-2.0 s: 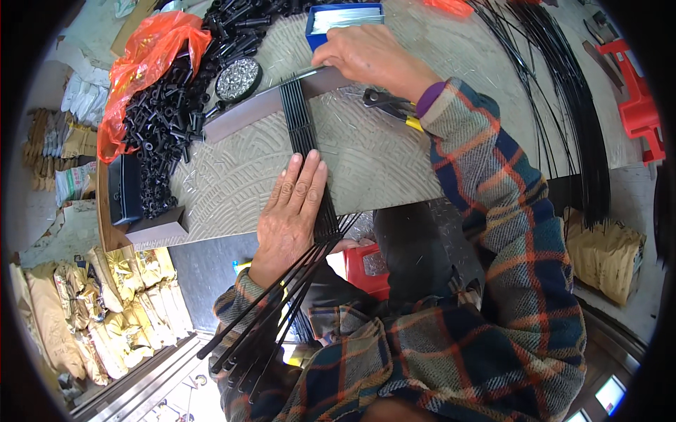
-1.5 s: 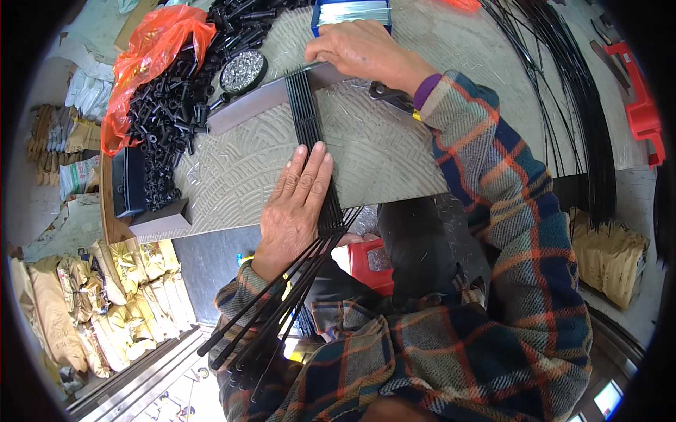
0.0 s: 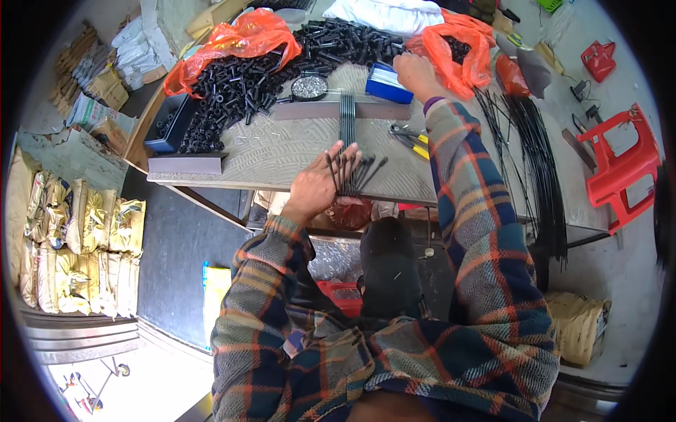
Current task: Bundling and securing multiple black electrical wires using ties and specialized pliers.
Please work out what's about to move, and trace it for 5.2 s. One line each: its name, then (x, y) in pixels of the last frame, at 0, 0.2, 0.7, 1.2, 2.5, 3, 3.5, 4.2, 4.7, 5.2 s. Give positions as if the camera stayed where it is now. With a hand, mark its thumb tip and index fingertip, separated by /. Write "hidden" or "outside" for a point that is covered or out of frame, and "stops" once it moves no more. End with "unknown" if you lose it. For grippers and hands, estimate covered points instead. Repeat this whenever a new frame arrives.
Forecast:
bundle of thin black rods: (348, 158) (347, 170) (357, 187) (355, 185) (360, 214) (300, 197) (337, 239) (337, 322) (327, 287) (330, 285)
thin silver tie wire: (344, 93) (344, 93) hidden hidden hidden hidden hidden hidden (327, 228) (318, 226)
thin silver tie wire: hidden (423, 86) (389, 129) (378, 127) hidden hidden hidden hidden (326, 230) (316, 228)
left hand: (358, 205)/(358, 152) (366, 204)/(355, 131) (375, 139)/(386, 116) (370, 139)/(379, 119) (359, 206)/(375, 174) (286, 203)/(272, 178) (348, 289)/(343, 273) (326, 278)/(340, 271) (320, 237)/(329, 242) (324, 229)/(333, 235)
right hand: (401, 67)/(402, 65) (426, 82)/(414, 78) (407, 141)/(398, 123) (410, 148)/(394, 125) (439, 302)/(433, 293) (397, 287)/(384, 262) (340, 293)/(336, 289) (339, 267)/(315, 261) (331, 68)/(318, 66) (290, 93)/(290, 84)

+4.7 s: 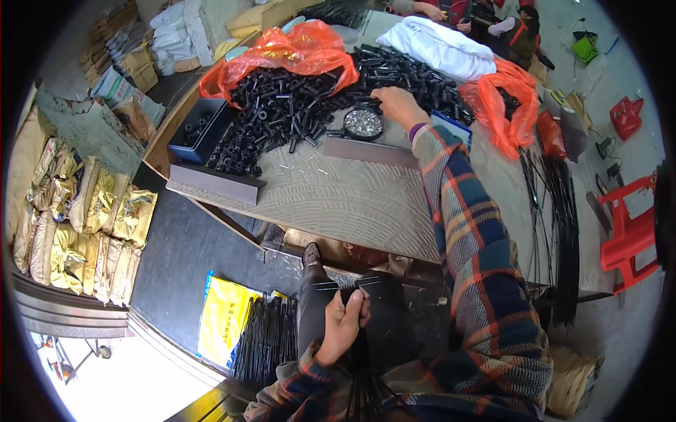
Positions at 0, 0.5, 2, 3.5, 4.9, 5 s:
bundle of thin black rods: (357, 343) (360, 341) (389, 374) (385, 372) (378, 382) (378, 383)
thin silver tie wire: (361, 280) (351, 275) (399, 318) (392, 310) (371, 306) (371, 307)
thin silver tie wire: (363, 285) (353, 281) (402, 322) (394, 315) (372, 312) (372, 312)
short black plastic hub: hidden hidden (374, 324) (366, 323) (351, 311) (350, 312)
long black plastic sleeve: hidden hidden (394, 279) (384, 283) (393, 320) (393, 321)
left hand: (357, 292)/(364, 297) (362, 284)/(369, 290) (384, 337)/(372, 313) (377, 328)/(366, 311) (350, 329)/(341, 312) (349, 330)/(340, 313)
right hand: (384, 103)/(371, 97) (340, 123)/(341, 113) (371, 302)/(375, 292) (359, 299)/(381, 298) (362, 330)/(359, 325) (362, 331)/(359, 325)

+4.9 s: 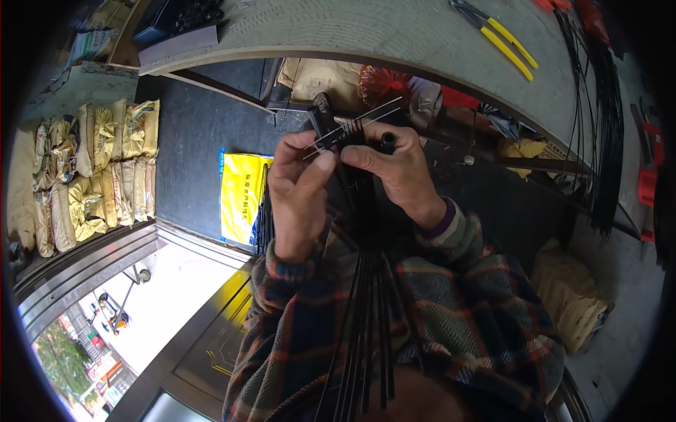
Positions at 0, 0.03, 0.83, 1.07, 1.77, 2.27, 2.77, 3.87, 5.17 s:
bundle of thin black rods: (368, 237) (367, 238) (373, 239) (374, 240) (369, 242) (371, 248) (367, 253) (361, 247) (352, 240)
thin silver tie wire: (354, 121) (353, 122) (354, 126) (353, 127) (335, 139) (332, 154) (308, 163) (316, 151) (352, 140)
thin silver tie wire: (356, 129) (355, 129) (350, 135) (350, 138) (331, 148) (321, 166) (304, 172) (319, 159) (356, 145)
short black plastic hub: (325, 129) (325, 129) (309, 133) (306, 135) (296, 147) (292, 161) (280, 165) (291, 157) (345, 134)
long black plastic sleeve: (388, 142) (388, 143) (375, 162) (376, 163) (369, 169) (367, 182) (354, 185) (356, 167) (331, 99)
left hand: (325, 153)/(313, 132) (323, 154)/(311, 133) (304, 150)/(305, 145) (304, 155)/(302, 148) (298, 167)/(290, 157) (294, 189)/(299, 161) (287, 182)/(285, 164) (282, 185)/(296, 159) (345, 153)/(339, 125)
right hand: (341, 155)/(340, 150) (341, 156)/(340, 150) (334, 159)/(336, 148) (336, 161)/(336, 147) (322, 184)/(322, 162) (322, 200)/(326, 178) (310, 200)/(319, 182) (317, 191)/(314, 178) (340, 120)/(304, 70)

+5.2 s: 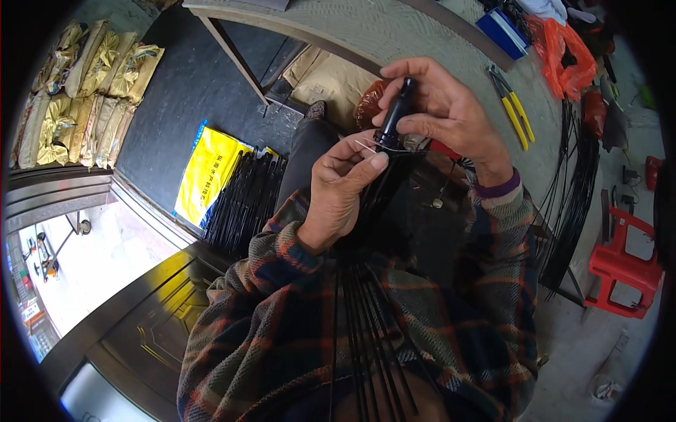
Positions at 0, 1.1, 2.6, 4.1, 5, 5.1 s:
bundle of thin black rods: (359, 237) (361, 248) (359, 224) (278, 192) (284, 204) (280, 205)
thin silver tie wire: (389, 149) (362, 142) (355, 155) (282, 158) (280, 180) (277, 184)
thin silver tie wire: (391, 154) (365, 149) (357, 161) (287, 163) (284, 183) (282, 189)
long black plastic sleeve: (397, 108) (332, 107) (325, 121) (238, 137) (233, 165) (229, 166)
left hand: (381, 157)/(379, 132) (321, 155)/(334, 132) (314, 164)/(341, 140) (256, 166)/(256, 141) (252, 189)/(260, 164) (242, 190)/(254, 164)
right hand: (399, 127)/(384, 73) (351, 162)/(355, 141) (352, 182)/(337, 174) (269, 182)/(281, 163) (276, 191)/(284, 180) (276, 206)/(284, 194)

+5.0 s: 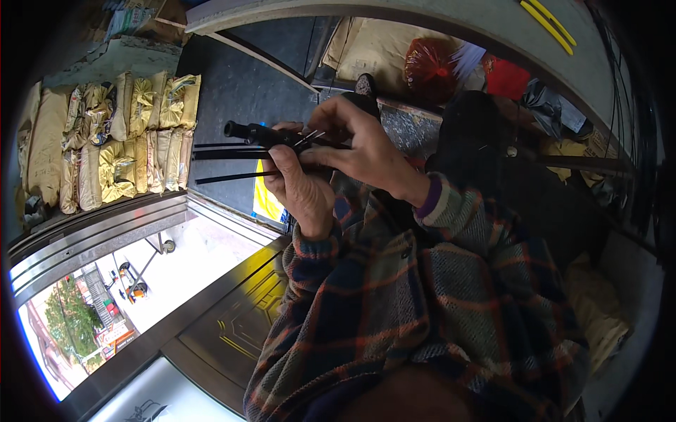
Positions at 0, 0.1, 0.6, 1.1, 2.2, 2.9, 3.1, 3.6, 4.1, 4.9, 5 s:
bundle of thin black rods: (317, 160) (314, 162) (313, 166) (310, 171) (296, 173) (324, 168) (326, 166) (333, 174) (341, 173) (326, 141) (331, 146)
thin silver tie wire: (306, 137) (305, 142) (311, 143) (304, 149) (322, 139) (353, 138) (360, 138) (368, 149) (375, 151) (362, 126) (363, 132)
long black plastic sleeve: (254, 133) (251, 135) (257, 135) (251, 145) (274, 148) (305, 148) (318, 144) (331, 152) (342, 158) (330, 113) (336, 119)
yellow-handled pliers: (546, 21) (546, 21) (546, 21) (546, 21) (546, 21) (546, 21) (546, 21) (546, 21) (546, 21) (435, 82) (435, 85)
left hand: (274, 149)/(283, 128) (265, 153)/(279, 129) (268, 155)/(284, 133) (271, 169)/(284, 140) (338, 152)/(326, 138) (356, 148)/(339, 124) (361, 148)/(350, 123) (375, 152)/(362, 136) (373, 156)/(366, 135) (370, 136)/(353, 123) (368, 139)/(353, 128)
right hand: (307, 150)/(314, 138) (310, 164)/(317, 151) (315, 159)/(320, 148) (310, 163)/(315, 148) (323, 161)/(320, 129) (357, 146)/(373, 133) (386, 131)/(394, 123) (387, 152)/(397, 140) (388, 126)/(394, 121) (452, 79)/(438, 56) (445, 67)/(422, 49)

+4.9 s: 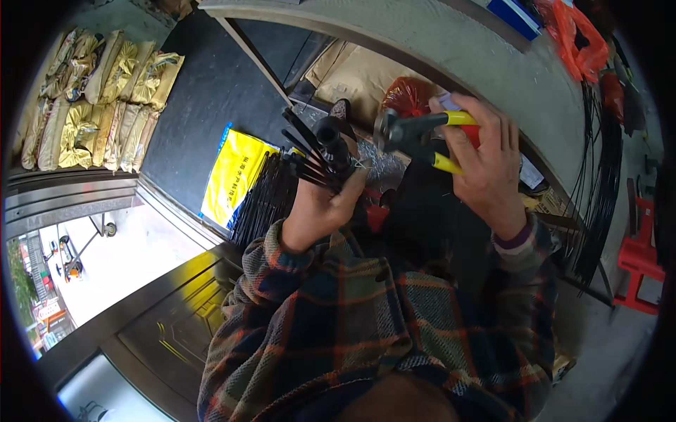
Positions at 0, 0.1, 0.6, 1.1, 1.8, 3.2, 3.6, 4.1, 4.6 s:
bundle of thin black rods: (322, 169) (326, 175) (334, 176) (332, 173) (326, 231) (310, 208) (288, 207) (293, 199) (295, 193)
thin silver tie wire: (360, 164) (360, 169) (363, 174) (359, 174) (373, 222) (343, 187) (317, 191) (319, 187) (323, 179)
long black plastic sleeve: (333, 142) (337, 150) (347, 150) (346, 153) (349, 220) (301, 187) (261, 185) (262, 177) (268, 172)
yellow-handled pliers: (433, 137) (434, 142) (427, 161) (410, 173) (428, 239) (393, 174) (365, 156) (397, 162) (382, 171)
left hand: (363, 174)/(354, 159) (361, 176)/(353, 164) (355, 181)/(351, 164) (353, 182)/(346, 163) (375, 252)/(390, 205) (359, 225)/(332, 138) (327, 189)/(299, 140) (329, 189)/(307, 133) (335, 178)/(309, 126)
right hand: (449, 139)/(445, 117) (449, 129)/(438, 109) (440, 134)/(424, 122) (426, 158)/(425, 147) (440, 263)/(432, 212) (377, 212)/(382, 206) (344, 209)/(344, 186) (404, 152)/(395, 125) (386, 165)/(385, 140)

